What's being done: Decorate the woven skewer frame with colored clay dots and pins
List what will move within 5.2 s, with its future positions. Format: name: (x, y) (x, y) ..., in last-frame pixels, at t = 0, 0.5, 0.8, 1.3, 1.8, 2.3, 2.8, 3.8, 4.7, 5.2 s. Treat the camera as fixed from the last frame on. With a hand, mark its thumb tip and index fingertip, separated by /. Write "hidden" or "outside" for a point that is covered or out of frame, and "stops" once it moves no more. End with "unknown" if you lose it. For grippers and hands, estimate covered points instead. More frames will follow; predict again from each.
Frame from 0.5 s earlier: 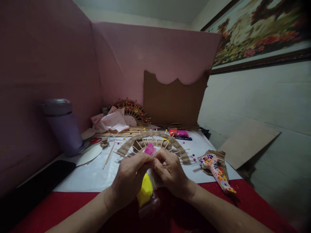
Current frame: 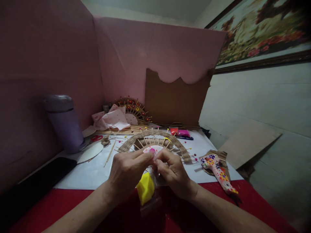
small plastic bag of magenta clay: (152, 153) (153, 156) (151, 161) (151, 159) (150, 161) (149, 156) (145, 161) (150, 173) (150, 173) (131, 159)
left hand: (151, 159)/(152, 160) (149, 160)/(153, 163) (146, 161)/(146, 159) (148, 161)/(149, 156) (149, 162)/(152, 166) (148, 157)/(150, 152) (146, 148)/(146, 150) (153, 155)/(149, 160) (152, 155)/(147, 161) (134, 138)/(131, 145)
right hand: (157, 160)/(157, 168) (157, 158)/(158, 165) (155, 164)/(155, 171) (156, 165)/(156, 172) (157, 166)/(158, 173) (153, 168)/(152, 161) (153, 159)/(152, 162) (155, 157)/(158, 162) (156, 155)/(160, 161) (161, 146)/(157, 154)

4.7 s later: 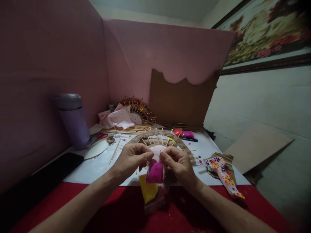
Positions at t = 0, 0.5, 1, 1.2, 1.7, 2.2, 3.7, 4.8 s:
small plastic bag of magenta clay: (155, 171) (137, 156) (106, 153) (107, 157) stops
small plastic bag of brown clay: (167, 177) (167, 177) (167, 176) (167, 174) (163, 154) (163, 155) stops
left hand: (157, 154)/(152, 160) (139, 137)/(136, 144) (109, 139)/(109, 142) (104, 142)/(108, 143) (149, 148)/(150, 150) (160, 153)/(157, 158) (159, 155)/(155, 162) (161, 156)/(156, 158)
right hand: (161, 154)/(164, 161) (166, 146)/(162, 153) (168, 186)/(163, 169) (169, 194)/(162, 175) (166, 158)/(161, 153) (164, 160)/(159, 150) (162, 161)/(156, 151) (160, 162)/(156, 153)

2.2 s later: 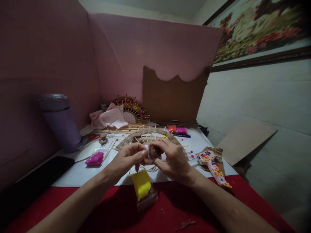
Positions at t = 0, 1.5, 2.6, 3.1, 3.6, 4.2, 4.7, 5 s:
small plastic bag of brown clay: (154, 153) (152, 155) (153, 155) (152, 155) (153, 155) (151, 153) (146, 149) (148, 150)
left hand: (151, 152)/(148, 157) (150, 154)/(146, 161) (151, 154)/(147, 157) (151, 156)/(147, 158) (151, 154)/(147, 157) (149, 151)/(145, 157) (148, 158)/(148, 162) (143, 155)/(145, 159)
right hand: (156, 157)/(150, 148) (154, 159)/(147, 150) (153, 160)/(148, 151) (153, 159)/(148, 152) (153, 159)/(148, 152) (155, 158)/(148, 144) (152, 159)/(151, 163) (159, 153)/(158, 157)

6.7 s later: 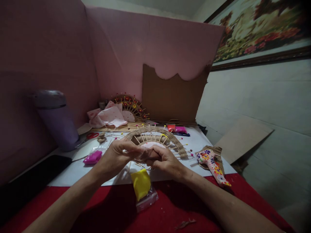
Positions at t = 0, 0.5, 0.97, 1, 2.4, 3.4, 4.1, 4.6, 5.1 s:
small plastic bag of brown clay: (150, 155) (148, 158) (148, 155) (148, 155) (149, 155) (149, 155) (149, 155) (151, 152) (151, 148)
left hand: (141, 153)/(145, 152) (140, 155)/(145, 155) (142, 151)/(141, 154) (142, 150)/(141, 153) (147, 153)/(143, 154) (139, 151)/(141, 154) (142, 151)/(138, 158) (137, 144)/(134, 141) (128, 136)/(126, 131)
right hand: (146, 162)/(144, 158) (147, 165)/(153, 165) (147, 161)/(150, 161) (147, 161)/(150, 160) (150, 161)/(151, 159) (151, 159)/(149, 157) (154, 160)/(150, 159) (148, 157)/(145, 151) (150, 154)/(147, 149)

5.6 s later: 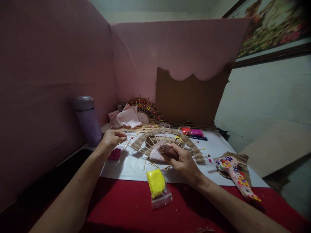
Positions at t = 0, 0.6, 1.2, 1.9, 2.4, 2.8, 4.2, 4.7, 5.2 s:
left hand: (131, 139)/(127, 137) (131, 143)/(131, 141) (132, 144)/(131, 142) (130, 144)/(128, 144) (131, 143)/(130, 143) (130, 144)/(131, 143) (134, 139)/(131, 142) (134, 140)/(132, 141) unknown

